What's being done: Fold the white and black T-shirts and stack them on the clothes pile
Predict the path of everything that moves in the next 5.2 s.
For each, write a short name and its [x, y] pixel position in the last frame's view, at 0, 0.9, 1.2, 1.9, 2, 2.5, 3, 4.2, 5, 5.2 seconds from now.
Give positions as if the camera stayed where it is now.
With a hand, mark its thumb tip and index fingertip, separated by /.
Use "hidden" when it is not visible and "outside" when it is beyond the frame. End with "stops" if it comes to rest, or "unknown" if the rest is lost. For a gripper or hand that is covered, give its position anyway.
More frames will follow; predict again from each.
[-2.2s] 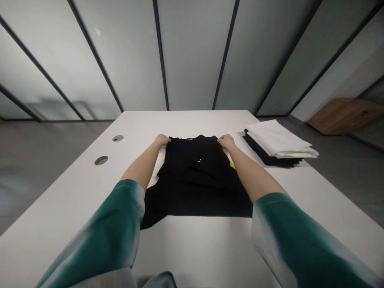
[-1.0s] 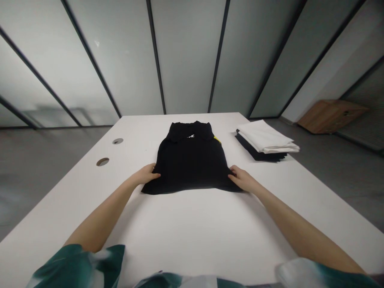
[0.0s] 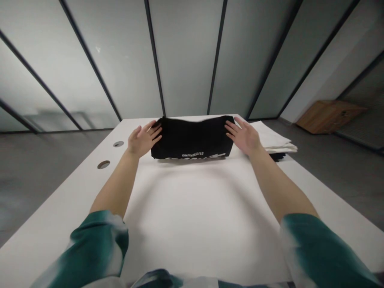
black T-shirt with white and yellow print: [193, 140] [193, 159] [194, 166] [195, 165] [194, 163] [192, 158] [191, 158] [191, 159] [197, 163] [197, 164]
left hand: [150, 130]/[157, 128] [157, 175]/[155, 175] [159, 160]/[153, 155] [161, 150]/[159, 149] [159, 143]/[156, 142] [167, 147]/[161, 142] [163, 165]/[155, 172] [166, 176]/[166, 165] [183, 152]/[183, 150] [182, 147]/[177, 145]
right hand: [235, 126]/[229, 124] [230, 176]/[232, 178] [229, 163]/[229, 158] [229, 151]/[227, 149] [231, 145]/[228, 143] [215, 148]/[217, 143] [222, 164]/[227, 166] [219, 173]/[214, 166] [225, 153]/[228, 157] [222, 160]/[225, 164]

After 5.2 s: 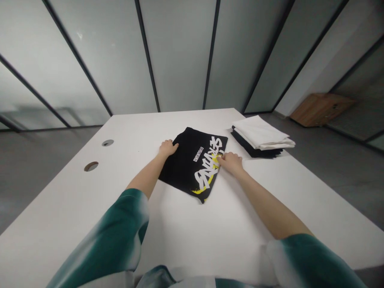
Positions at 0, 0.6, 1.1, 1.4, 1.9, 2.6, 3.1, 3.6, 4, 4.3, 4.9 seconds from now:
black T-shirt with white and yellow print: [193, 162] [191, 160] [191, 142] [188, 118] [187, 156] stops
left hand: [177, 144]/[172, 142] [174, 135]/[170, 129] [167, 112]/[163, 112] [161, 116]/[160, 114] [163, 151]/[163, 149] [171, 160]/[171, 156] [171, 160]/[171, 156] [164, 155]/[162, 150] [161, 153]/[162, 152] [163, 153]/[162, 149] [170, 147]/[165, 141]
right hand: [218, 157]/[222, 161] [227, 145]/[231, 144] [228, 118]/[229, 116] [227, 117]/[226, 115] [218, 150]/[216, 148] [212, 157]/[210, 154] [212, 157]/[210, 154] [212, 155]/[214, 153] [215, 154]/[214, 156] [214, 153]/[214, 150] [204, 144]/[207, 139]

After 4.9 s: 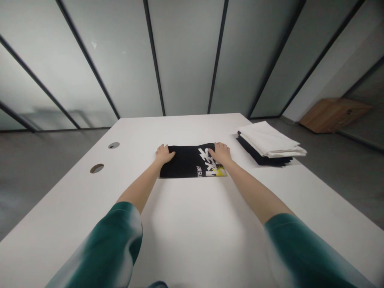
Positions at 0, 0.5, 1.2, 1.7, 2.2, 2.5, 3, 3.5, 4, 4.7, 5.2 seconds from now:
black T-shirt with white and yellow print: [191, 161] [191, 161] [190, 161] [190, 164] [337, 139] [313, 132] [271, 133] [271, 135] [272, 139] stops
left hand: [174, 152]/[170, 145] [174, 156]/[171, 151] [165, 156]/[164, 154] [163, 156]/[163, 155] [164, 156]/[164, 156] [164, 157]/[164, 156] [165, 157]/[164, 156] [164, 157]/[164, 156] [165, 157]/[164, 156] [165, 158]/[165, 156] [171, 162]/[170, 155]
right hand: [208, 150]/[212, 145] [210, 155]/[213, 151] [212, 157]/[216, 154] [206, 157]/[207, 156] [356, 118]/[319, 117] [358, 88]/[321, 94] [287, 143]/[292, 141] [282, 141]/[284, 140] [276, 151]/[279, 152] [272, 153]/[271, 157] [220, 163]/[219, 160]

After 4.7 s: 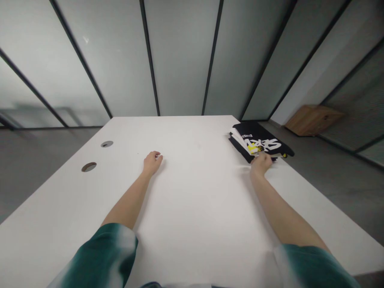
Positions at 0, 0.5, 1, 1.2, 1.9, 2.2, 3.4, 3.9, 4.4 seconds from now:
left hand: [161, 157]/[160, 155] [167, 161]/[165, 154] [176, 166]/[169, 156] stops
right hand: [260, 152]/[259, 155] [213, 161]/[212, 158] [204, 166]/[208, 155] [203, 166]/[207, 156] unknown

